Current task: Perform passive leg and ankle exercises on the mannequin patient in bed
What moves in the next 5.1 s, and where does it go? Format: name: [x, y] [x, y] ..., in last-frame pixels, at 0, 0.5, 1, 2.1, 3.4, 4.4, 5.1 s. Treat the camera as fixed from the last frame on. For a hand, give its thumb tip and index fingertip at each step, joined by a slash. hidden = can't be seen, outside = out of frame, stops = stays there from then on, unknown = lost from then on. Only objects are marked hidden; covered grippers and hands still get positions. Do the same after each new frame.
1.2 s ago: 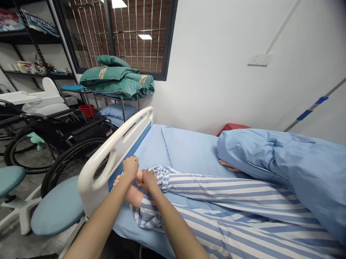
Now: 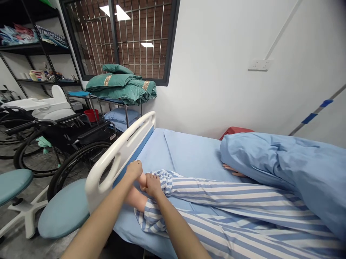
right hand: [144, 188]/[146, 179] [137, 204]/[138, 190] [139, 215]/[141, 198] stops

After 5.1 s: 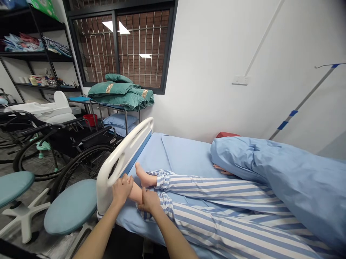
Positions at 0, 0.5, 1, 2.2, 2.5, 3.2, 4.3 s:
mannequin's bare right foot: [144, 177] [144, 177] [141, 171] stops

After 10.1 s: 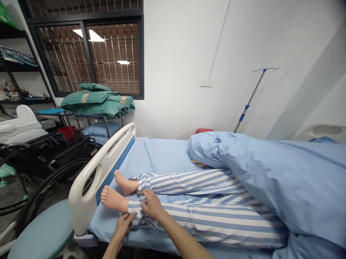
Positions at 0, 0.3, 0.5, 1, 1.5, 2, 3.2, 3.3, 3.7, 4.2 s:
blue and white striped pajama trousers: [203, 201] [205, 201] [206, 200] [205, 200] [203, 200] [205, 199] [194, 199] stops
left hand: [136, 212]/[133, 222] [115, 205]/[113, 213] [109, 209]/[105, 210] [139, 184]/[138, 182] [133, 183]/[134, 182] [138, 186]/[137, 188] [143, 176]/[143, 178] unknown
right hand: [145, 203]/[140, 196] [174, 202]/[168, 197] [177, 204]/[172, 201] [176, 204]/[173, 206] [176, 204]/[174, 205] [176, 204]/[174, 205] [145, 175]/[147, 181] [142, 172]/[143, 177] [145, 168]/[145, 175] [147, 167]/[147, 173]

